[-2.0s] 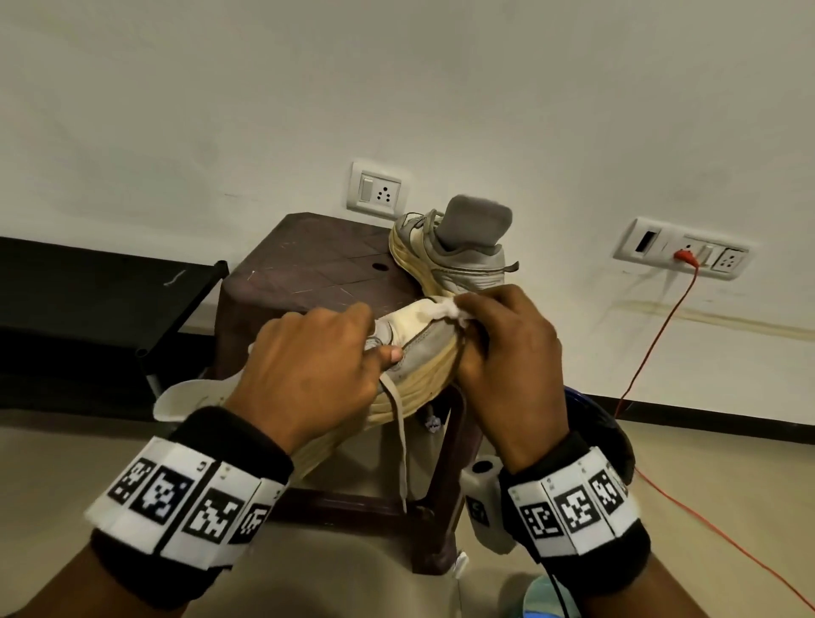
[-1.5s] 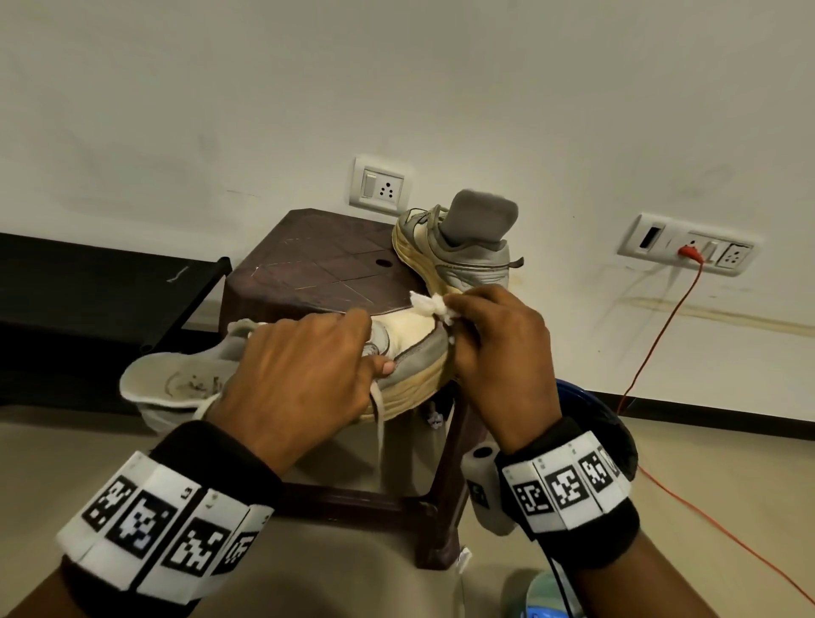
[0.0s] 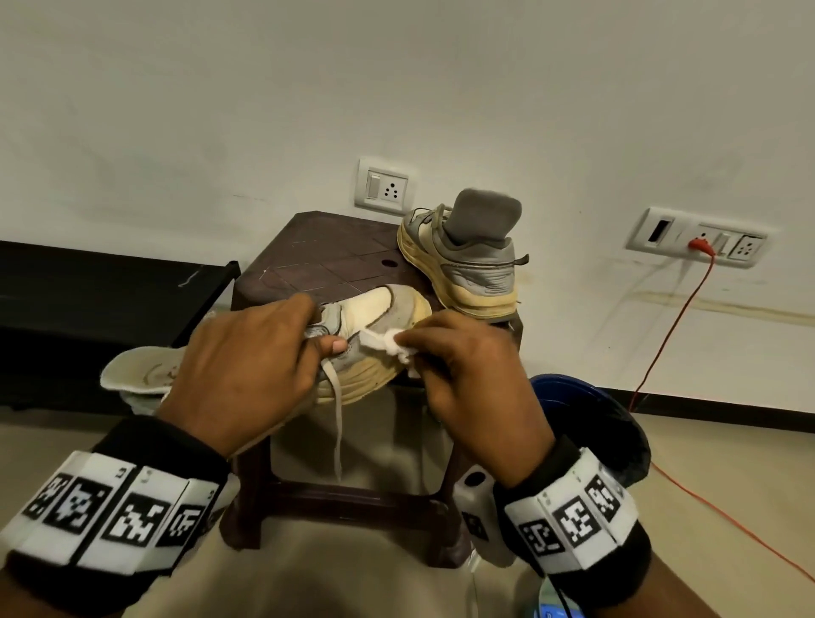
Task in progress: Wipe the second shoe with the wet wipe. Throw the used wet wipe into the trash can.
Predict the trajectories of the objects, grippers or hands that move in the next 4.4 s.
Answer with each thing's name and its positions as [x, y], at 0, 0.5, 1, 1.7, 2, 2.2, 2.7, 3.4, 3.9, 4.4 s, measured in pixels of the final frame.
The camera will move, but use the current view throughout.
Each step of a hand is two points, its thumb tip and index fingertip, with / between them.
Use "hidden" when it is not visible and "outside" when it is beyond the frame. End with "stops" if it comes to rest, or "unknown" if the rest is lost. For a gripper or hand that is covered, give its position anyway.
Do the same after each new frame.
grey and white sneaker: [318, 350] [334, 331] [349, 292] [335, 335] [340, 336] [354, 337] [356, 285] [362, 275] [338, 220] [308, 348]
white wet wipe: [385, 342] [375, 335] [380, 320] [388, 299] [391, 292] [381, 320] [381, 217] [390, 212] [429, 283] [611, 356]
left hand: [343, 339]/[315, 335] [362, 319]/[328, 310] [365, 287]/[354, 267] [292, 330]/[276, 314] [283, 334]/[263, 348] [288, 336]/[263, 356] [301, 228]/[268, 237] [319, 199]/[305, 221] [347, 245]/[348, 224] [606, 358]/[610, 348]
right hand: [412, 355]/[396, 330] [393, 356]/[380, 331] [380, 332]/[367, 267] [397, 306]/[385, 260] [396, 301]/[387, 273] [367, 316]/[360, 312] [357, 217]/[370, 204] [385, 215]/[382, 202] [428, 282]/[431, 264] [599, 361]/[596, 349]

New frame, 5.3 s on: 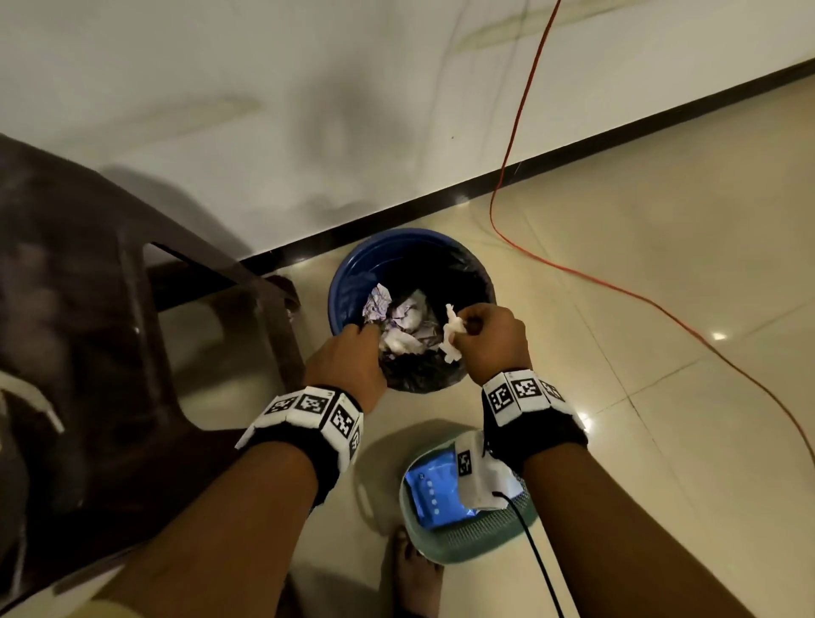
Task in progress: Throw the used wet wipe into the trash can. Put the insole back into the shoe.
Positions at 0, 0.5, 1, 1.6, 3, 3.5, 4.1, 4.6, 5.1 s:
white wet wipe: [452, 333] [414, 306] hidden hidden hidden hidden hidden hidden hidden
left hand: [374, 359]/[377, 338] [386, 343]/[389, 320] [87, 599]/[100, 325] unknown
right hand: [451, 333]/[455, 314] [436, 330]/[439, 313] [135, 374]/[118, 321] unknown

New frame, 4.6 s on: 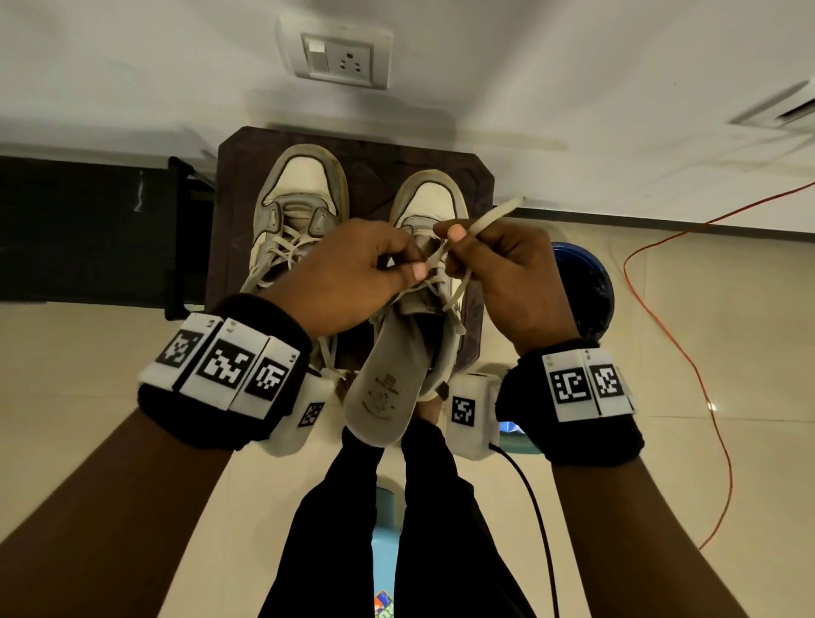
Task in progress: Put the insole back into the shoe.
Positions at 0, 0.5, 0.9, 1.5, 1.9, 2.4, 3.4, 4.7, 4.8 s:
left hand: [425, 270]/[431, 278] [421, 252]/[430, 223] [402, 239]/[390, 238] [336, 270]/[329, 248] [384, 291]/[404, 267] [362, 294]/[366, 301] [422, 259]/[432, 257] [427, 285]/[445, 247] [425, 286]/[439, 251]
right hand: [455, 225]/[441, 249] [441, 241]/[435, 229] [462, 232]/[455, 230] [489, 291]/[486, 321] [440, 306]/[437, 284] [461, 299]/[456, 307] [440, 275]/[434, 252] [430, 282]/[432, 281] [428, 286]/[429, 282]

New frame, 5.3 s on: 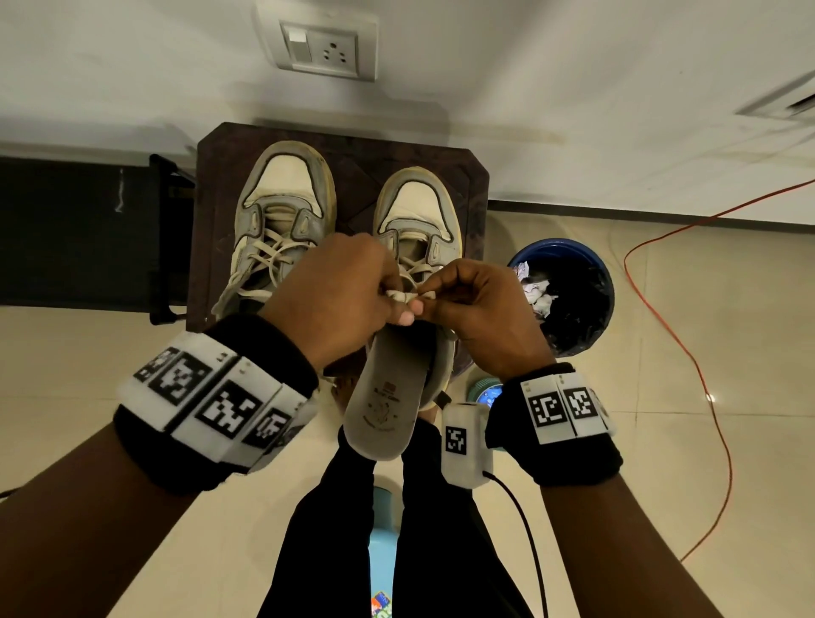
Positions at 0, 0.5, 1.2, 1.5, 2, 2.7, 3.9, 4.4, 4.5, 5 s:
grey insole: [388, 395] [388, 395] [388, 395] [388, 395] [388, 395] [379, 408] [428, 376] [427, 362] [429, 357] [430, 355]
left hand: [420, 309]/[403, 298] [362, 284]/[354, 298] [349, 281]/[339, 292] [357, 282]/[350, 281] [388, 335]/[378, 342] [408, 316]/[396, 326] [419, 309]/[429, 285] [414, 304]/[429, 284] [415, 303]/[430, 286] [429, 302]/[441, 289]
right hand: [412, 306]/[418, 296] [438, 299]/[442, 300] [446, 301]/[446, 303] [442, 303]/[449, 298] [440, 349]/[440, 363] [346, 432]/[341, 413] [429, 406]/[420, 395] [460, 402]/[445, 381] [462, 398]/[445, 377] [453, 393]/[443, 382]

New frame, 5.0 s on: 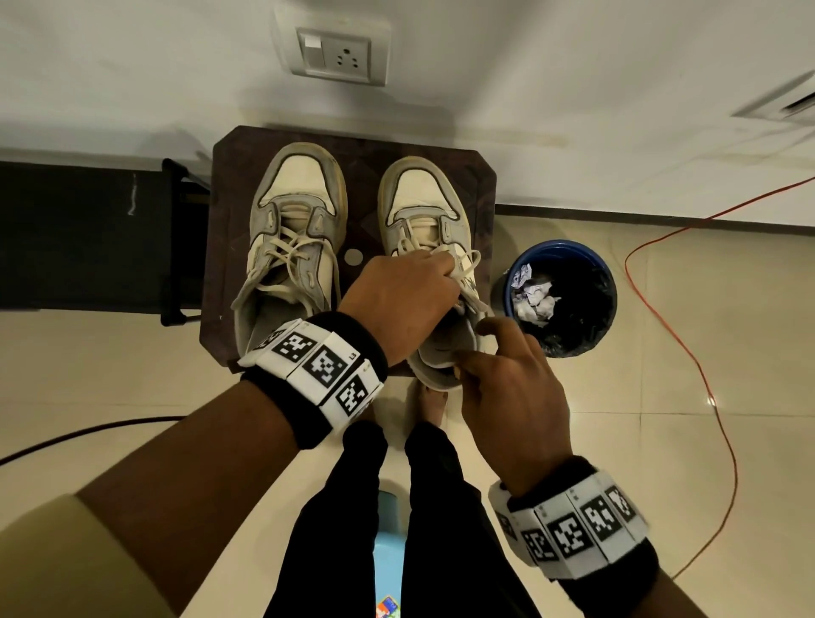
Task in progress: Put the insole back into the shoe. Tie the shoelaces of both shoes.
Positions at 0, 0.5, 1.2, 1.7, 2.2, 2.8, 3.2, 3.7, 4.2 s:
grey and white sneaker: [289, 248] [289, 248] [289, 248] [289, 248] [289, 248] [226, 242] [219, 252] [210, 237] [229, 243]
grey and white sneaker: [430, 264] [427, 260] [430, 254] [428, 253] [434, 235] [419, 218] stops
left hand: [440, 295]/[451, 283] [448, 288]/[455, 278] [431, 283]/[446, 270] [426, 299]/[437, 290] [369, 314]/[381, 304] [273, 313]/[269, 287] [226, 272]/[251, 274] [162, 165]/[207, 213] [290, 96]/[320, 157]
right hand: [465, 385]/[454, 374] [442, 358]/[445, 363] [397, 364]/[416, 359] [404, 366]/[408, 369] [413, 336]/[418, 325] [268, 249]/[292, 251] [304, 240]/[298, 254] [320, 242]/[311, 217] [256, 228]/[254, 240]

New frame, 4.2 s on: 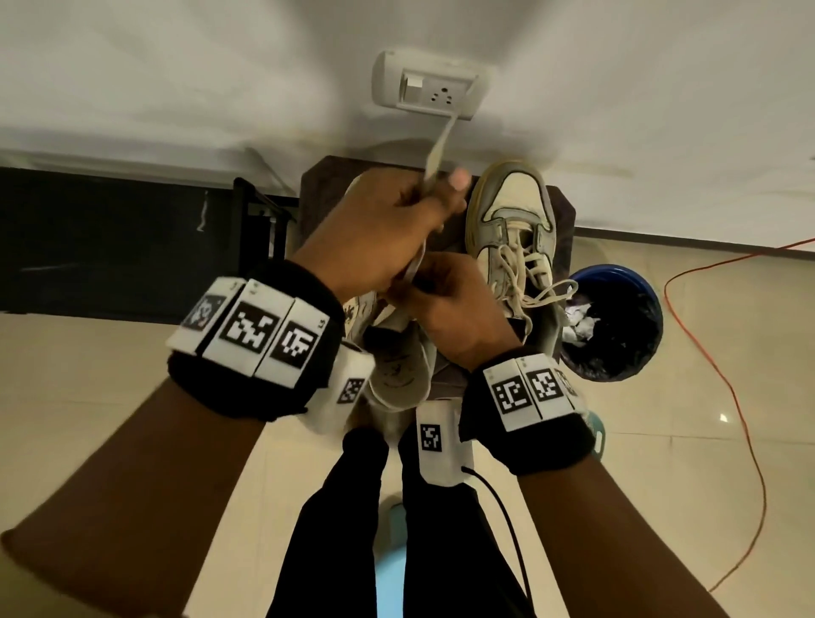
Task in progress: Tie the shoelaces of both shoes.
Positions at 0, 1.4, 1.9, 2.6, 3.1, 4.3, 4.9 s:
grey and white sneaker: [395, 306] [388, 280] [389, 283] [382, 278] [382, 288] stops
left hand: [455, 164]/[456, 212] [374, 278]/[367, 237] [269, 309]/[269, 315] [387, 323]/[377, 283] [363, 300]/[356, 304] [398, 289]/[395, 268] [382, 250]/[401, 274]
right hand: [385, 277]/[380, 287] [412, 246]/[406, 253] [475, 272]/[485, 297] [424, 311]/[414, 293] [414, 308]/[414, 313] [404, 294]/[400, 262] [404, 275]/[400, 279]

